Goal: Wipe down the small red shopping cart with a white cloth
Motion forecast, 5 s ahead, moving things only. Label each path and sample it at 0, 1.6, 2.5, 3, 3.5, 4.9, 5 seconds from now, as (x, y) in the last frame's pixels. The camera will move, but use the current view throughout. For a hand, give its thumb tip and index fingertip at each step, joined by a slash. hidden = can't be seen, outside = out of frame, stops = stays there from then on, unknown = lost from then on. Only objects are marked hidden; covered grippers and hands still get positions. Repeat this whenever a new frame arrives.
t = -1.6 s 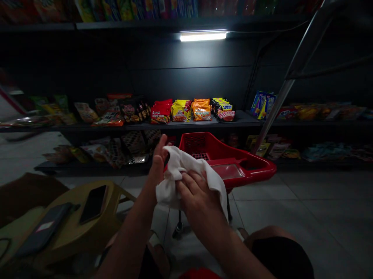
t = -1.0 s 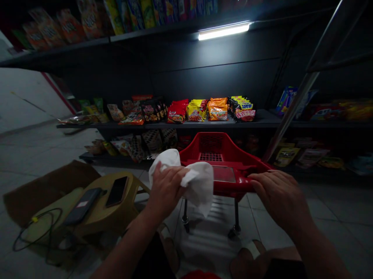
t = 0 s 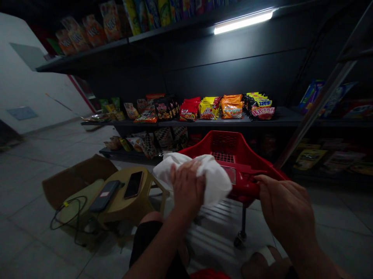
white cloth: (198, 175) (223, 160) (242, 153) (196, 153) hidden (275, 193) (277, 193)
small red shopping cart: (224, 164) (235, 156) (229, 165) (218, 160) (222, 162) (231, 165) (232, 165)
left hand: (203, 178)/(204, 166) (226, 165)/(228, 166) (225, 150)/(217, 114) (197, 156)/(193, 136) (194, 156)/(193, 138) (199, 150)/(201, 138) (201, 149)/(202, 137)
right hand: (260, 186)/(256, 178) (274, 184)/(267, 180) (253, 151)/(244, 132) (209, 163)/(200, 167) unknown

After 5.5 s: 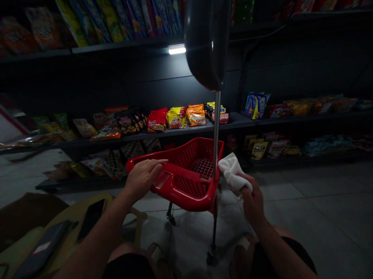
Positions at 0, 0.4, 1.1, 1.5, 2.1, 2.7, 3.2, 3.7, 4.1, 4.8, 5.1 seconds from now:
white cloth: (233, 173) (210, 163) (220, 165) (223, 195) (218, 209) (230, 167) (213, 172) (200, 172) (195, 169) (199, 170) (191, 174)
small red shopping cart: (189, 169) (189, 165) (199, 165) (216, 161) (213, 159) (208, 158) (201, 160) (191, 167) (188, 165) (182, 166) (180, 168)
left hand: (161, 164)/(167, 161) (158, 161)/(165, 159) (174, 155)/(178, 148) (201, 159)/(204, 155) (207, 163)/(206, 165) (203, 168)/(202, 172) (188, 174)/(190, 175) (167, 179)/(172, 178) (162, 162)/(165, 151) (151, 155)/(154, 157) (137, 157)/(146, 159)
right hand: (239, 188)/(233, 178) (213, 162)/(207, 163) (221, 169)/(217, 160) (215, 206)/(217, 193) (218, 207)/(221, 197) (226, 175)/(227, 164) (208, 190)/(203, 177) (200, 178)/(195, 171) (196, 174)/(194, 170) (198, 174)/(196, 171) (192, 181)/(187, 175)

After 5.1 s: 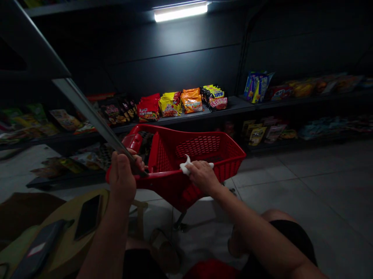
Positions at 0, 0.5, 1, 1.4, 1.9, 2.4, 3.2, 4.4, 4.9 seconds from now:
white cloth: (190, 166) (210, 163) (221, 158) (189, 166) (166, 158) (180, 164) (205, 175) hidden (217, 179)
small red shopping cart: (178, 163) (181, 164) (182, 164) (182, 161) (173, 162) (175, 168) (191, 170) (190, 165) (190, 163)
left hand: (122, 154)/(134, 155) (129, 153)/(136, 155) (120, 156)/(131, 157) (125, 154)/(136, 156) (125, 156)/(139, 157) (126, 162)/(138, 156) (180, 183)/(187, 177) (187, 175)/(178, 180) (187, 173)/(178, 177)
right hand: (191, 174)/(185, 168) (208, 169)/(202, 165) (223, 163)/(218, 160) (198, 176)/(188, 170) (151, 152)/(152, 154) unknown

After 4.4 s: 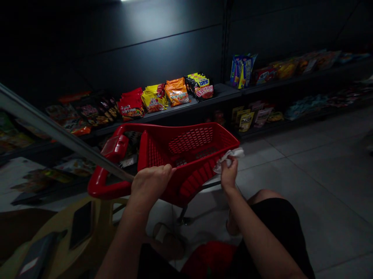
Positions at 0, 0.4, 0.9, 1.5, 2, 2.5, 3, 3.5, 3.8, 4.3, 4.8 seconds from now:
white cloth: hidden (206, 168) (182, 187) (178, 202) (199, 193) (180, 203) (185, 183) (204, 167) (216, 156) (195, 153) (198, 170)
left hand: (172, 169)/(165, 175) (173, 167)/(165, 172) (175, 165)/(167, 170) (174, 164)/(167, 168) (175, 162)/(168, 166) (175, 162)/(168, 166) (175, 162)/(169, 165) (175, 162)/(170, 166) (173, 161)/(168, 166) (183, 157)/(179, 144) (184, 164)/(185, 155)

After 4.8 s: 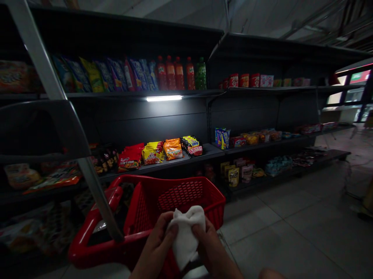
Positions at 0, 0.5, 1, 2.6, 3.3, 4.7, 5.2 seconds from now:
white cloth: (186, 232) (180, 247) (151, 244) (181, 224) (220, 208) (192, 248) (215, 228)
left hand: (175, 225)/(177, 215) (174, 232)/(177, 229) (149, 224)/(148, 223) (172, 220)/(162, 226) (175, 233)/(161, 234) (175, 236)/(161, 238) (174, 237)/(160, 239)
right hand: (195, 222)/(191, 211) (177, 255)/(180, 233) (156, 247)/(147, 238) (181, 228)/(178, 219) (215, 208)/(218, 204) (191, 247)/(192, 241) (213, 225)/(215, 222)

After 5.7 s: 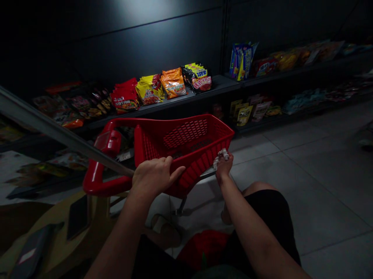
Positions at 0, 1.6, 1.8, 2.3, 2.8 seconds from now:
white cloth: (221, 158) (205, 173) (204, 173) (205, 173) (209, 177)
right hand: (220, 155)/(226, 152) (204, 170)/(208, 170) (203, 168)/(207, 167) (202, 169)/(205, 169) (208, 169)/(210, 170)

